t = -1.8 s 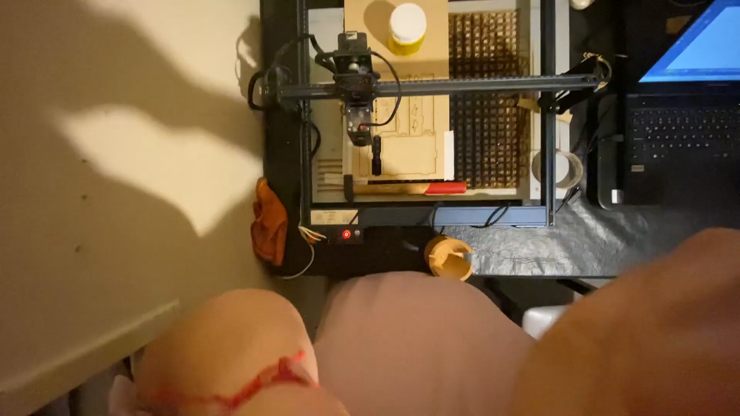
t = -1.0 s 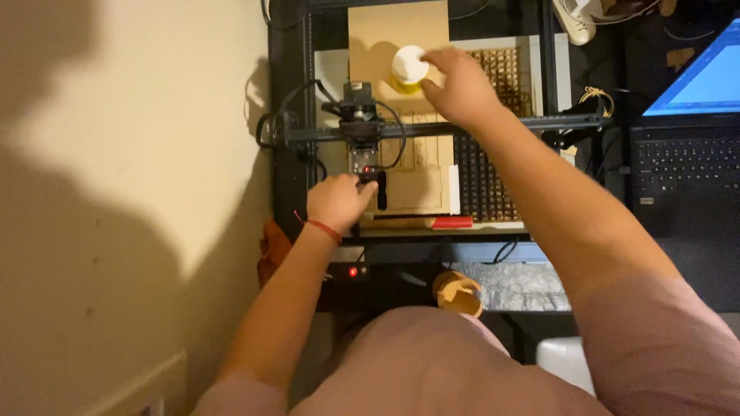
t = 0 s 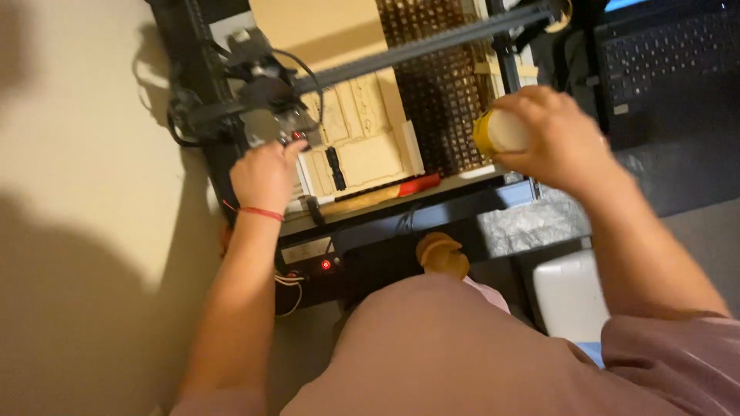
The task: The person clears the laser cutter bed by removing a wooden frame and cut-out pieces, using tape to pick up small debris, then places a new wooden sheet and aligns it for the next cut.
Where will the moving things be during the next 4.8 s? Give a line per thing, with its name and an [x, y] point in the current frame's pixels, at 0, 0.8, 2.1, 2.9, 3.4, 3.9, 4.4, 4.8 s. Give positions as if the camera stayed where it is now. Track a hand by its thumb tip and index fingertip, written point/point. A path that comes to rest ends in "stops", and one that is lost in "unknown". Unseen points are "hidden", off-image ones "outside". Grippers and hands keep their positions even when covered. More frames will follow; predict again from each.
yellow jar with white lid: [501, 132] [569, 218] [575, 217] stops
hammer with red-tipped wooden handle: [372, 198] [382, 198] [679, 218] [667, 207] [656, 196] stops
black laser head on gantry rail: [273, 102] hidden [300, 95] stops
left hand: [306, 142]/[280, 173] [340, 209]/[331, 202] [427, 158]/[432, 158] [418, 173]/[419, 170] [405, 131]/[400, 137] [399, 129]/[402, 127] [399, 126]/[400, 135] [401, 127]/[400, 136]
right hand: [500, 160]/[497, 104] [561, 233]/[582, 201] [696, 230]/[697, 229] unknown

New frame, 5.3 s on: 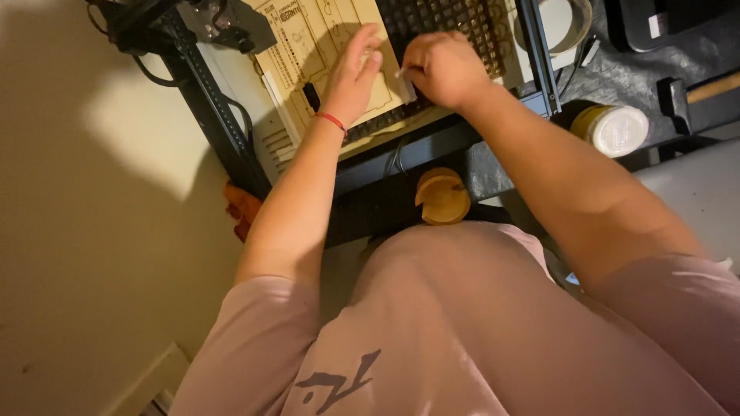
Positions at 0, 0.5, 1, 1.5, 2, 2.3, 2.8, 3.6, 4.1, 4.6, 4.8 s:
strip of white masking tape: [406, 83] [471, 91] [533, 155] [534, 147] [516, 139] stops
strip of white masking tape: hidden hidden [299, 150] [301, 147] [299, 146] [273, 148] [248, 152] [554, 124] [554, 117] [555, 110] [555, 110]
left hand: [379, 54]/[386, 35] [376, 73]/[389, 44] [298, 108]/[304, 96] [316, 151]/[296, 159] [299, 147]/[292, 157] [267, 157]/[260, 163] [240, 150]/[242, 164] [383, 169]/[378, 150] [307, 155]/[292, 133] [283, 136]/[284, 150] [271, 129]/[274, 148]
right hand: [410, 68]/[411, 72] [489, 74]/[493, 94] [541, 119]/[553, 138] [539, 111]/[570, 136] [359, 134]/[338, 129] [361, 131]/[359, 129] [359, 129]/[346, 130] [546, 124]/[543, 149] [570, 100]/[603, 125] [313, 170]/[300, 133] [311, 167]/[308, 136]

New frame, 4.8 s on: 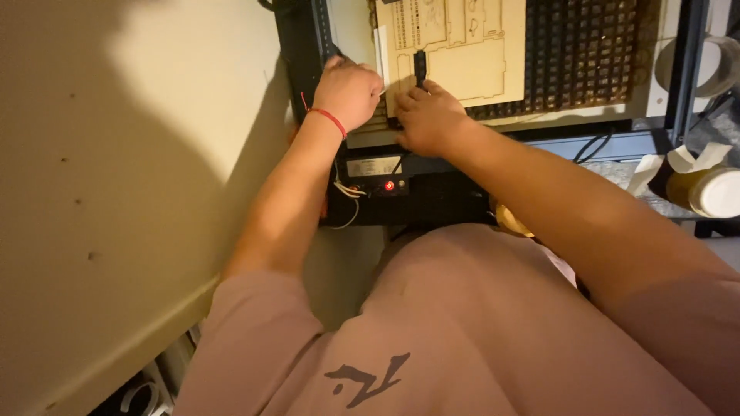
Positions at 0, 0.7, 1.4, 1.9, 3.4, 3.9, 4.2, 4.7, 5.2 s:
long strip of white masking tape: [382, 62] [361, 21] [688, 216] [674, 99] [736, 109] stops
laser-cut wooden sheet: [453, 35] [453, 35] [453, 35] [453, 35] [450, 36] [454, 43] [466, 50] stops
plain rectangular wooden panel: [466, 69] [466, 69] [466, 69] [466, 69] [466, 69] [471, 83] [487, 89] [495, 89] [494, 91]
small narrow wooden piece: [405, 67] [405, 67] [405, 67] [405, 67] [405, 67] [404, 92] [420, 101] [427, 102] [427, 102]
long notched wooden strip: hidden hidden [494, 12] [494, 12] [494, 12] [503, 12] [517, 16] [524, 16] [520, 24]
long notched wooden strip: hidden hidden [458, 17] [458, 17] [458, 17] [463, 16] [476, 20] [483, 23] [482, 27]
engraved wooden panel with rows of holes: [417, 23] [417, 23] [417, 23] [417, 23] [417, 23] [421, 17] [435, 23] [442, 24] [442, 29]
left hand: [366, 89]/[365, 108] [329, 56]/[335, 70] [514, 223]/[526, 194] [405, 114]/[395, 97] [394, 81]/[372, 59] [383, 64]/[387, 63] [407, 53]/[403, 56] [431, 36]/[422, 41] [429, 35]/[423, 38]
right hand: [392, 140]/[395, 108] [388, 130]/[396, 108] [697, 172]/[665, 190] [667, 102]/[726, 119] [523, 81]/[526, 82] [529, 57]/[530, 56] [544, 57]/[538, 65] [553, 55]/[546, 63] [546, 84]/[546, 72]

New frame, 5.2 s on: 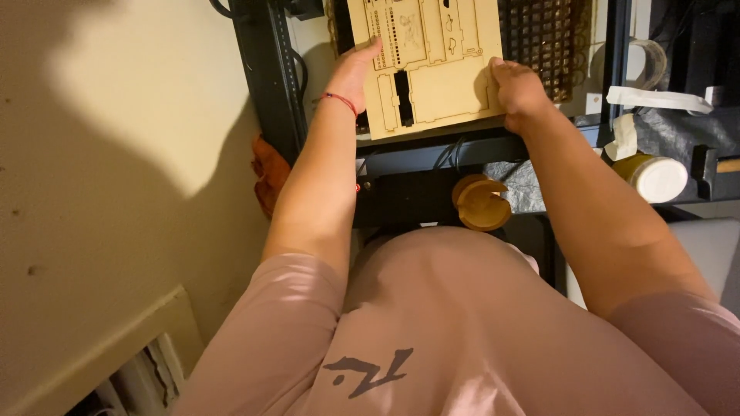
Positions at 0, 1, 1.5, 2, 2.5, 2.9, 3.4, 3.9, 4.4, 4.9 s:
laser-cut wooden sheet: [425, 54] [428, 52] [428, 52] [428, 52] [419, 35] [422, 51] [429, 50] [432, 45] stops
plain rectangular wooden panel: [450, 90] [452, 86] [448, 87] [450, 89] [453, 70] [546, 34] [553, 14] stops
small narrow wooden piece: [387, 102] [391, 102] [388, 102] [389, 102] [388, 102] [384, 100] [390, 100] [386, 92] [406, 62] [554, 29]
left hand: [383, 35]/[380, 40] [394, 65]/[404, 70] [388, 67]/[398, 69] [386, 65]/[388, 65] [387, 65]/[399, 69] [384, 79]/[382, 81] [386, 80]/[384, 86] [389, 79]/[389, 80] [373, 62]/[370, 75] [376, 55]/[386, 67]
right hand: [497, 83]/[497, 73] [502, 54]/[497, 67] [500, 53]/[499, 66] [482, 78]/[486, 66] [483, 60]/[486, 57] [559, 55]/[568, 41] [417, 130]/[407, 86] [408, 115]/[407, 86] [414, 80]/[413, 83] [496, 25]/[509, 20]

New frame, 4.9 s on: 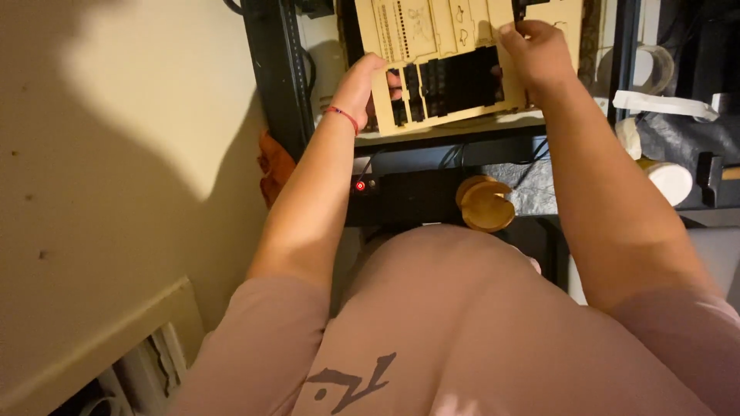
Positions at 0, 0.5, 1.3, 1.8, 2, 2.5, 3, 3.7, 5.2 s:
laser-cut wooden sheet: [439, 49] [443, 56] [447, 59] [446, 59] [448, 62] [444, 66] [445, 68] [444, 68] [448, 61]
long notched wooden strip: [481, 21] [484, 23] [488, 25] [488, 25] [493, 27] [489, 31] [487, 39] [509, 41] hidden
long notched wooden strip: [444, 25] [448, 26] [453, 29] [453, 28] [458, 29] [453, 34] [455, 40] [455, 35] [439, 26]
engraved wooden panel with rows of holes: [405, 29] [410, 29] [415, 32] [415, 31] [417, 31] [414, 37] [418, 42] [415, 39] hidden
left hand: [386, 59]/[396, 71] [391, 32]/[389, 36] [404, 21]/[397, 34] [402, 21]/[393, 39] [408, 23]/[394, 43] [407, 27]/[391, 47] [405, 31]/[400, 37] [401, 32]/[396, 38] [431, 25]/[434, 12]
right hand: [505, 32]/[517, 27] [497, 43]/[496, 54] [502, 45]/[498, 57] [503, 47]/[498, 56] [499, 39]/[506, 38] [489, 47]/[513, 29] [476, 31]/[521, 23] [521, 52]/[517, 48] [505, 6]/[495, 21]

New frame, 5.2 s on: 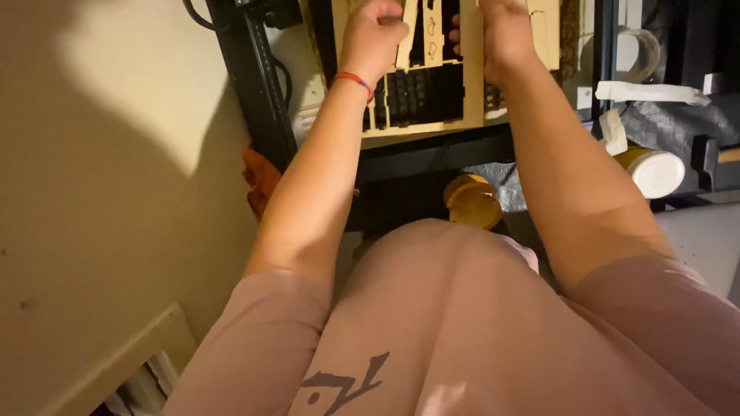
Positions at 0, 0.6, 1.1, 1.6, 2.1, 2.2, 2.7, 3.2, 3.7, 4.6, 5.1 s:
laser-cut wooden sheet: [424, 62] [440, 63] [424, 65] [430, 68] [431, 72] [431, 71] [430, 73] [430, 73] [421, 70] [447, 63] [462, 59]
long notched wooden strip: [407, 32] [504, 32] [508, 38] stops
engraved wooden panel with rows of holes: hidden [386, 20] [387, 27] [390, 36] [391, 42] [391, 41] [392, 43] [393, 43] [392, 39] [386, 26] [387, 39]
left hand: [401, 29]/[404, 15] [433, 48]/[432, 32] [370, 34]/[344, 17] [374, 20]/[370, 21] [387, 36]/[378, 47] [388, 36]/[377, 47] [386, 31]/[366, 45] [384, 27]/[366, 43] outside/[355, 18] [351, 11]/[364, 31] [358, 11]/[366, 29]
right hand: [478, 2]/[470, 17] [500, 34]/[501, 36] [439, 72]/[447, 30] [437, 72]/[446, 30] [437, 83]/[443, 48] [437, 82]/[443, 51] [436, 82]/[443, 55] [428, 89]/[442, 42] [416, 80]/[427, 25] [393, 49]/[390, 25] [404, 44]/[398, 4]

